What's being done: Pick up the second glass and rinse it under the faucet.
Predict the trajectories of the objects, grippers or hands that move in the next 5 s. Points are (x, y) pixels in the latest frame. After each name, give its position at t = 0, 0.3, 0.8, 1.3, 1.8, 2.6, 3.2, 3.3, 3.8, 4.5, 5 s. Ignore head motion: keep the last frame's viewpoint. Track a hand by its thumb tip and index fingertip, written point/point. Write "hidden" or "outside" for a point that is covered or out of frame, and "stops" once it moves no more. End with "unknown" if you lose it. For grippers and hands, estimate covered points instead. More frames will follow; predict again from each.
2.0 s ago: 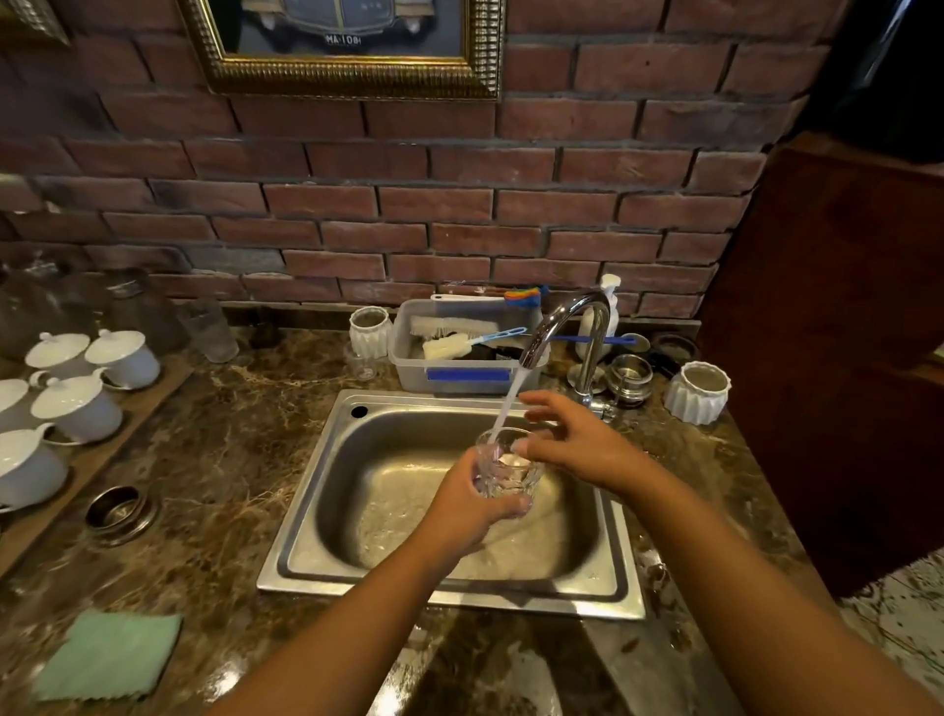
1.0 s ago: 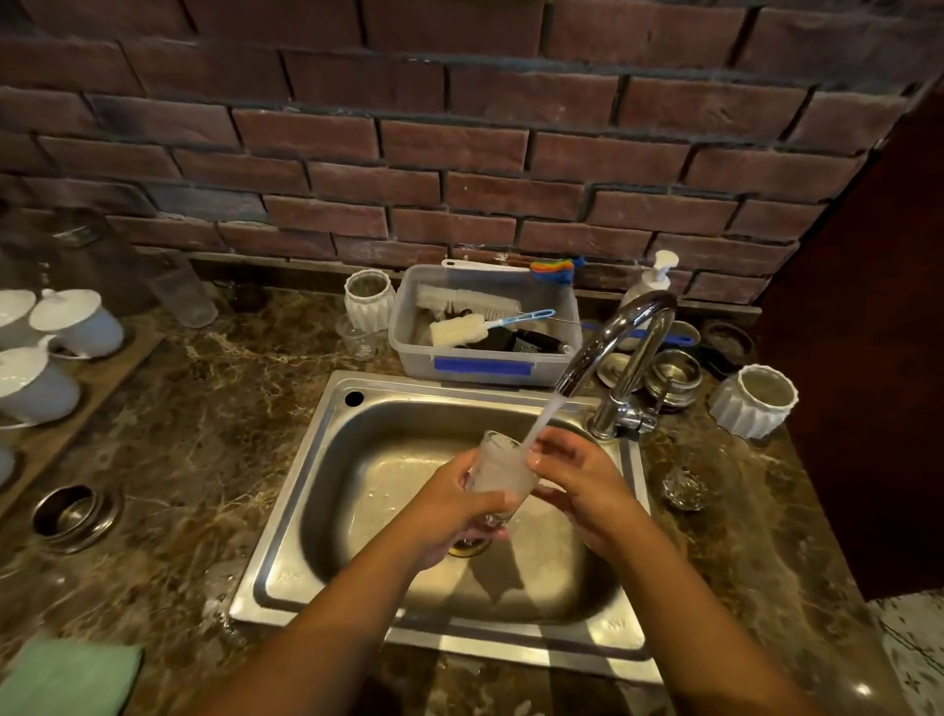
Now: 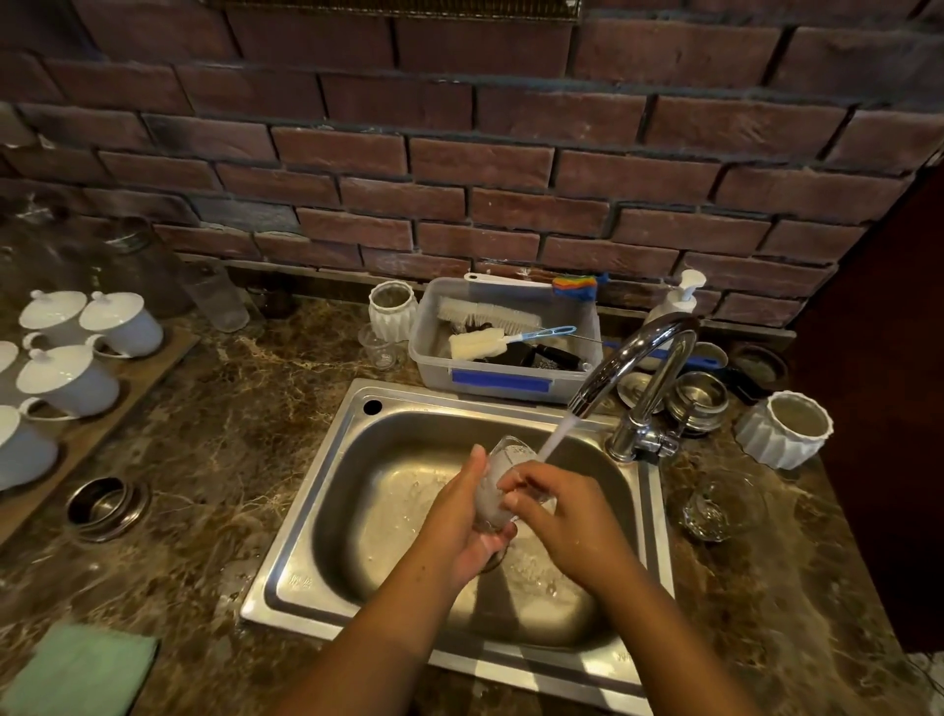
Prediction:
clear drinking glass: (506, 481) (524, 475) (528, 495) (533, 519) (520, 481) (515, 498) (518, 491) (520, 501) (524, 472) (515, 478) (527, 482)
left hand: (486, 448)/(513, 465) (500, 447)/(523, 469) (509, 474)/(526, 478) (521, 462)/(561, 498) (498, 454)/(521, 469) (492, 465)/(507, 474) (502, 450)/(511, 458) (506, 454)/(512, 460) (509, 453)/(529, 464) (515, 462)/(526, 478) (517, 449)/(526, 453)
right hand: (505, 495)/(494, 489) (514, 500)/(510, 471) (532, 503)/(524, 505) (518, 506)/(519, 510) (496, 494)/(489, 498) (504, 485)/(492, 486) (512, 461)/(502, 466) (512, 463)/(500, 465) (506, 479)/(496, 479) (495, 498)/(481, 500) (527, 453)/(513, 459)

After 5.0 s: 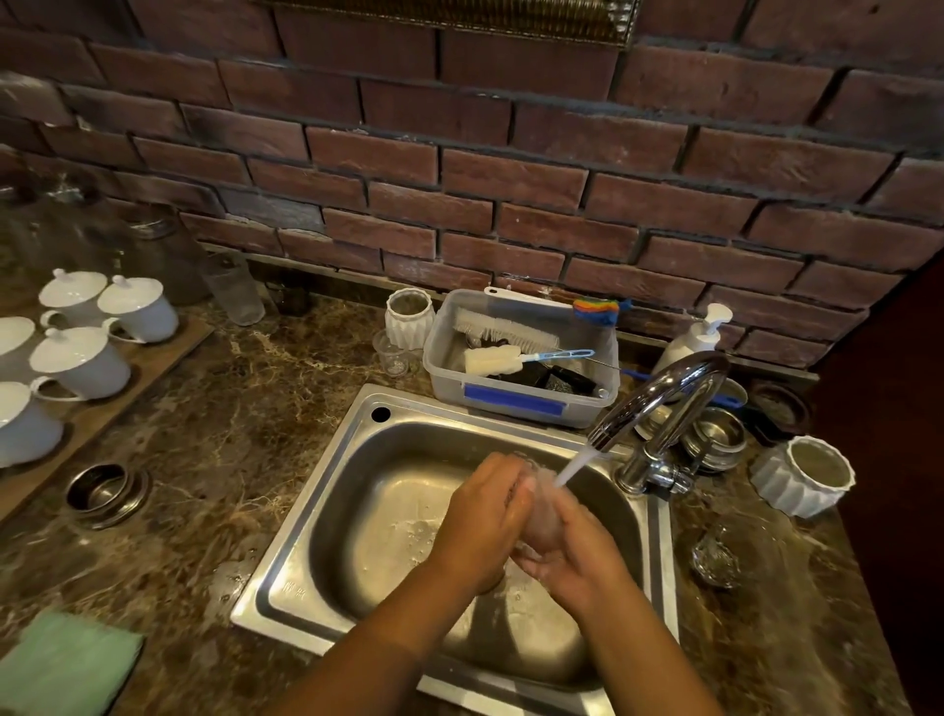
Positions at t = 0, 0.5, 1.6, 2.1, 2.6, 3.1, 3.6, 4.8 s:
left hand: (530, 475)/(538, 481) (506, 479)/(520, 500) (517, 464)/(532, 480) (528, 482)/(545, 493) (545, 482)/(545, 489) (524, 486)/(539, 503) (545, 474)/(547, 487) (523, 471)/(542, 488)
right hand: (540, 481)/(524, 484) (503, 517)/(493, 527) (533, 475)/(528, 486) (538, 480)/(527, 503) (540, 484)/(523, 486) (512, 501)/(504, 506) (545, 484)/(528, 486) (521, 485)/(510, 501)

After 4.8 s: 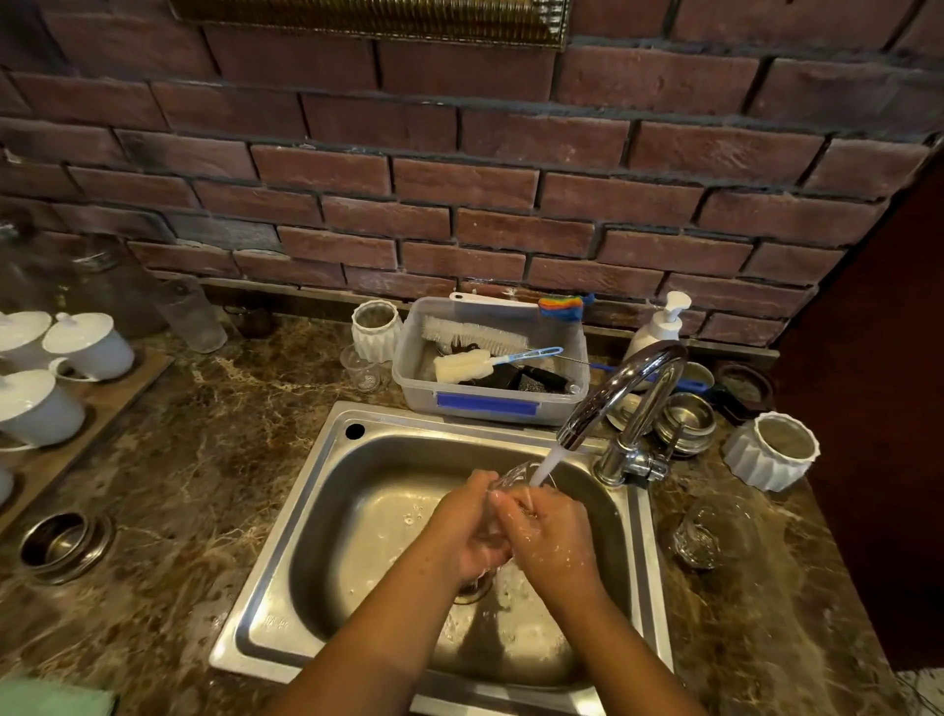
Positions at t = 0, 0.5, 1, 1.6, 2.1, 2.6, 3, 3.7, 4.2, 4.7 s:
clear drinking glass: (515, 496) (526, 516) (508, 498) (511, 498) (520, 523) (507, 487) (529, 518) (529, 518) (515, 500) (524, 526)
left hand: (499, 476)/(519, 491) (522, 475)/(522, 475) (486, 469)/(507, 481) (495, 466)/(513, 492) (518, 476)/(519, 475) (484, 472)/(501, 485) (521, 466)/(523, 475) (533, 483)/(532, 477) (493, 479)/(517, 495) (518, 484)/(523, 499)
right hand: (497, 491)/(487, 508) (517, 483)/(503, 487) (494, 483)/(482, 500) (504, 495)/(492, 514) (528, 491)/(502, 491) (492, 494)/(482, 511) (536, 489)/(512, 489) (536, 480)/(510, 481) (496, 511)/(487, 530) (531, 491)/(510, 499)

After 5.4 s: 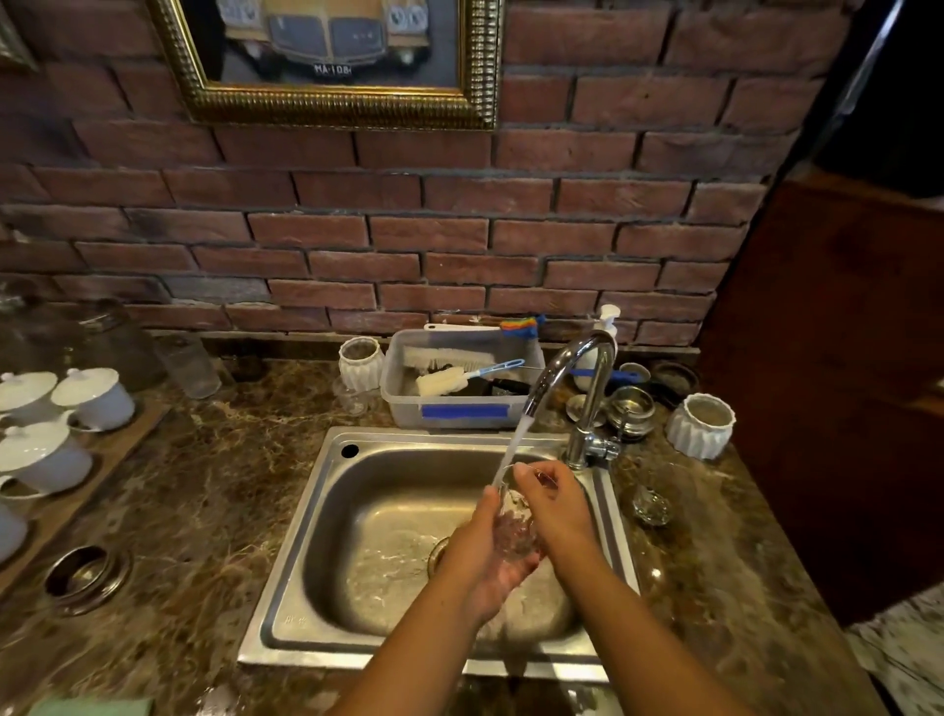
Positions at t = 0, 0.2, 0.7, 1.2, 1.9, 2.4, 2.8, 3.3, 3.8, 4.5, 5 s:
clear drinking glass: (516, 514) (521, 527) (526, 550) (492, 501) (506, 471) (506, 480) (505, 475) (505, 484) (511, 507) (509, 569) (511, 591)
left hand: (497, 489)/(528, 502) (504, 504)/(531, 522) (512, 521)/(539, 546) (490, 487)/(494, 471) (480, 460)/(495, 464) (482, 456)/(499, 453) (481, 459)/(500, 453) (488, 456)/(503, 452) (488, 471)/(502, 464) (484, 516)/(516, 546) (482, 542)/(516, 573)
right hand: (512, 468)/(518, 472) (527, 479)/(519, 496) (525, 502)/(524, 525) (489, 493)/(486, 488) (480, 497)/(509, 448) (484, 507)/(502, 455) (487, 516)/(504, 457) (486, 521)/(497, 462) (493, 539)/(499, 477) (509, 524)/(490, 548) (500, 548)/(493, 571)

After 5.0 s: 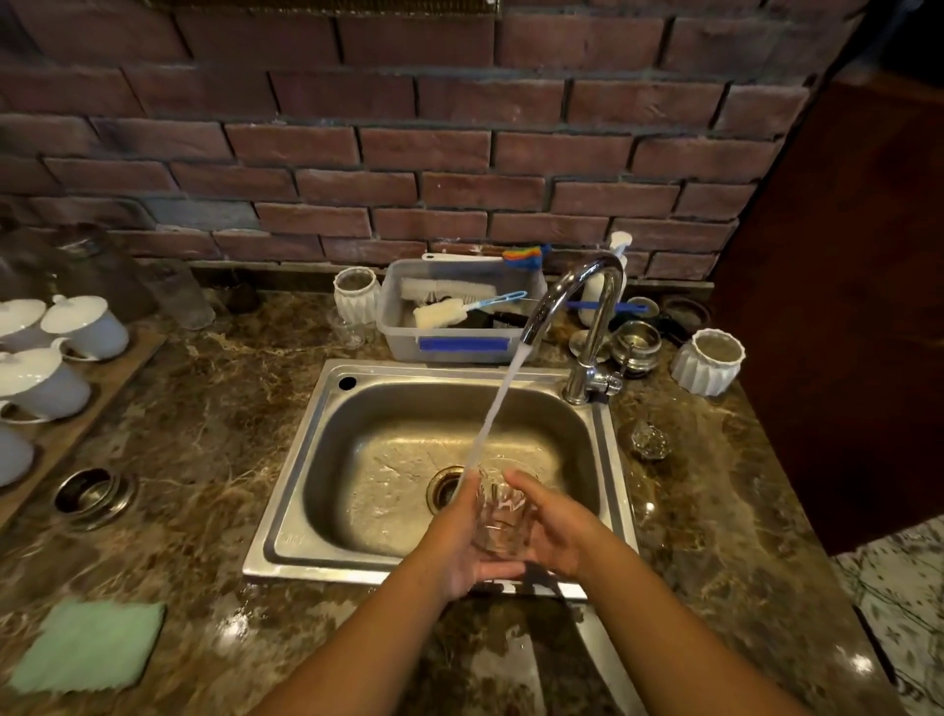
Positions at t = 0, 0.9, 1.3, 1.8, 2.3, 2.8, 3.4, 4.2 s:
clear drinking glass: (503, 517) (553, 500) (646, 494) (687, 491) (675, 491) stops
chrome faucet handle: (611, 382) (611, 382) (611, 382) (611, 382) (611, 382) (611, 382) (623, 369) (617, 361)
left hand: (476, 471)/(510, 501) (519, 504)/(533, 508) (549, 619)/(518, 536) (534, 631)/(504, 560) (534, 632)/(503, 557) (530, 630)/(496, 580) (507, 613)/(493, 574) (504, 609)/(490, 569)
right hand: (493, 476)/(487, 499) (567, 540)/(533, 463) (644, 531)/(633, 445) (691, 523)/(680, 454) (677, 523)/(676, 451) (626, 425)/(647, 389) (605, 369)/(631, 366) (607, 371)/(625, 361)

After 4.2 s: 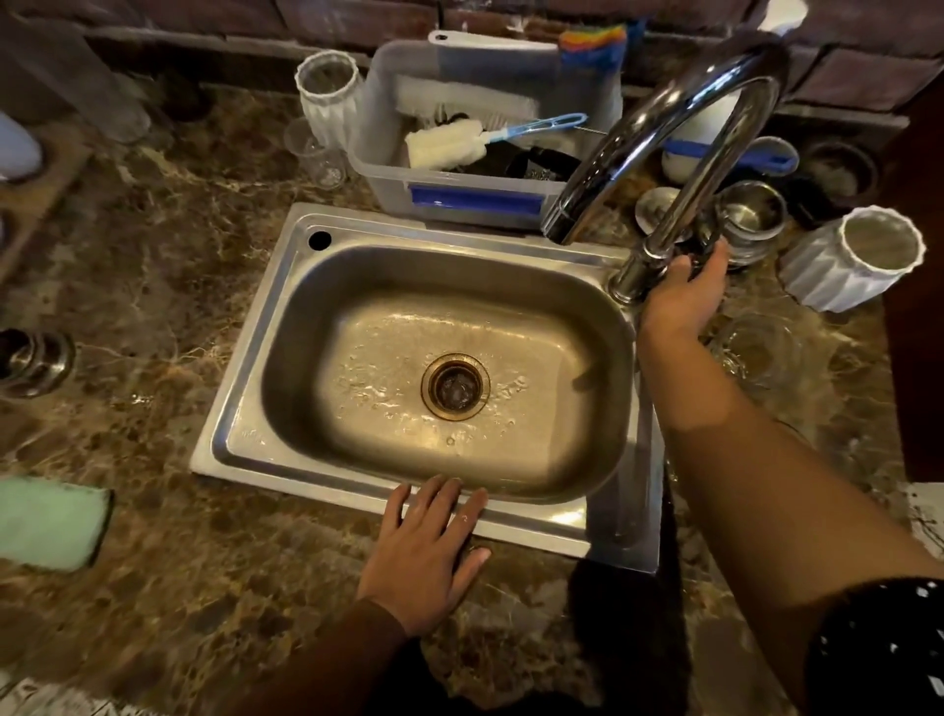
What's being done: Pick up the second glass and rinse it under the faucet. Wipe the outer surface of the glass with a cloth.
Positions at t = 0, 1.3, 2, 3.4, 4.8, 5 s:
green cloth: (52, 523) outside (42, 537) (627, 681) (929, 698) outside
chrome faucet handle: (704, 245) hidden hidden (688, 281) stops
left hand: (482, 547)/(474, 496) (92, 527)/(112, 471) (44, 513)/(43, 488) (631, 597)/(639, 558) (742, 495)/(809, 447) (744, 497)/(802, 446)
right hand: (684, 261)/(717, 246) (128, 521)/(143, 503) (64, 521)/(72, 509) outside/(575, 581) outside/(904, 649) outside/(930, 680)

